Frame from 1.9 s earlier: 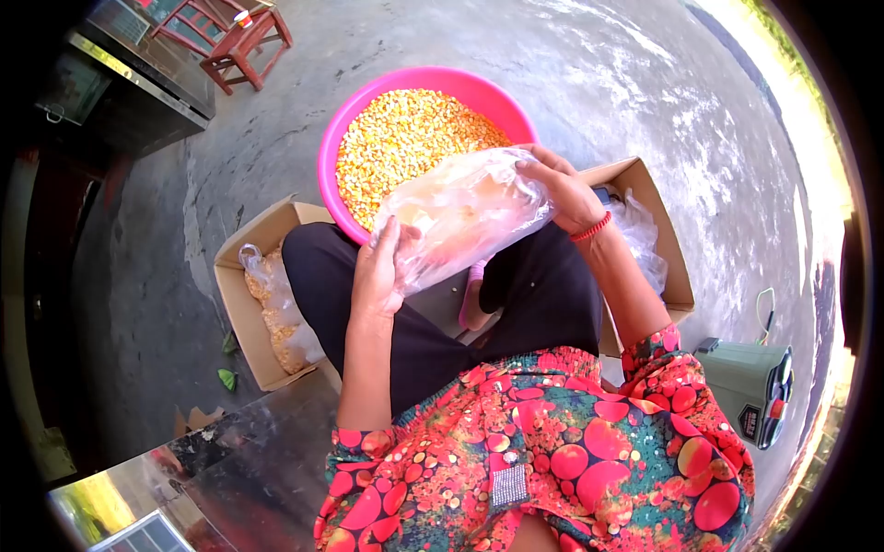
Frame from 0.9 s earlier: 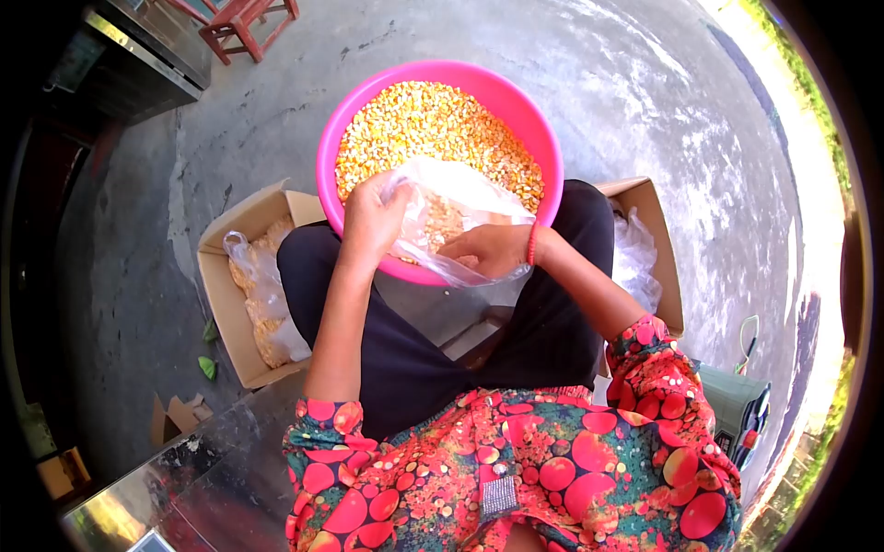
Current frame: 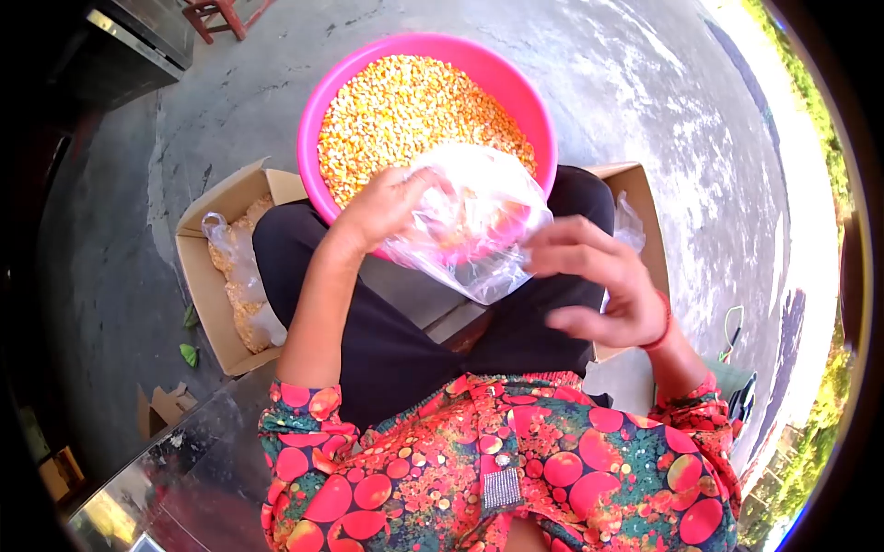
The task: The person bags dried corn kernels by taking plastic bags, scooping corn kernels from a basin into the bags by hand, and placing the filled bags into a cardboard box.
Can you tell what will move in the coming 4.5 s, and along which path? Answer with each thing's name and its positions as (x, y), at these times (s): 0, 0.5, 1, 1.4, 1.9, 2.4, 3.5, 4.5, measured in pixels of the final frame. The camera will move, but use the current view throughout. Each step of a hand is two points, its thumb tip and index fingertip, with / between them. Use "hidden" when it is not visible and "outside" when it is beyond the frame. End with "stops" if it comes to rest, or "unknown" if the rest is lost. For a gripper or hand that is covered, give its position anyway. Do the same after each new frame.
clear plastic bag: (467, 221) (457, 199) (438, 184) (445, 189) (433, 190) (455, 188) (457, 201) (454, 191)
left hand: (437, 185)/(443, 190) (410, 167)/(422, 145) (400, 153)/(388, 121) (410, 189)/(392, 146) (387, 169)/(370, 139) (421, 174)/(405, 143) (406, 180)/(402, 148) (413, 179)/(388, 128)
right hand: (557, 310)/(534, 273) (456, 163)/(446, 154) (449, 237)/(433, 228) (472, 165)/(445, 140) (445, 211)/(429, 209) (398, 78)/(399, 62) (425, 162)/(417, 168) (442, 90)/(431, 105)

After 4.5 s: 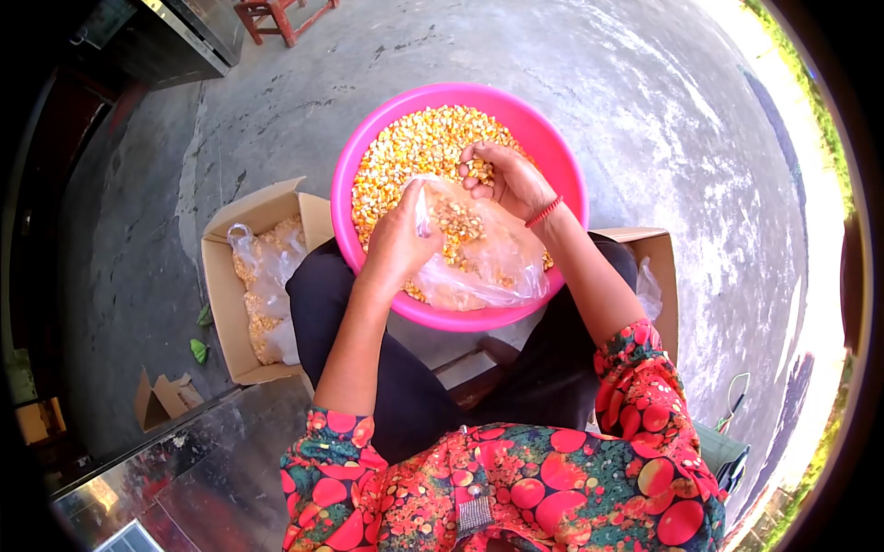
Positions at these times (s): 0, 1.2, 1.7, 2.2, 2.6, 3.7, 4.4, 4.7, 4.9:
clear plastic bag: (477, 248) (483, 258) (478, 265) (479, 259) (477, 260) (481, 262) (486, 265) (483, 263) (479, 274)
left hand: (438, 231)/(420, 177) (438, 255)/(446, 221) (435, 242)/(439, 214) (444, 242)/(451, 222) (438, 249)/(448, 223) (436, 242)/(444, 221) (445, 245)/(450, 227) (437, 244)/(445, 225) (427, 241)/(440, 217)
right hand: (477, 147)/(465, 161) (467, 169)/(466, 178) (456, 206)/(443, 226) (503, 171)/(502, 167) (467, 194)/(471, 185) (496, 177)/(483, 173) (479, 174)/(474, 182) (499, 153)/(483, 167) (462, 235)/(451, 245)

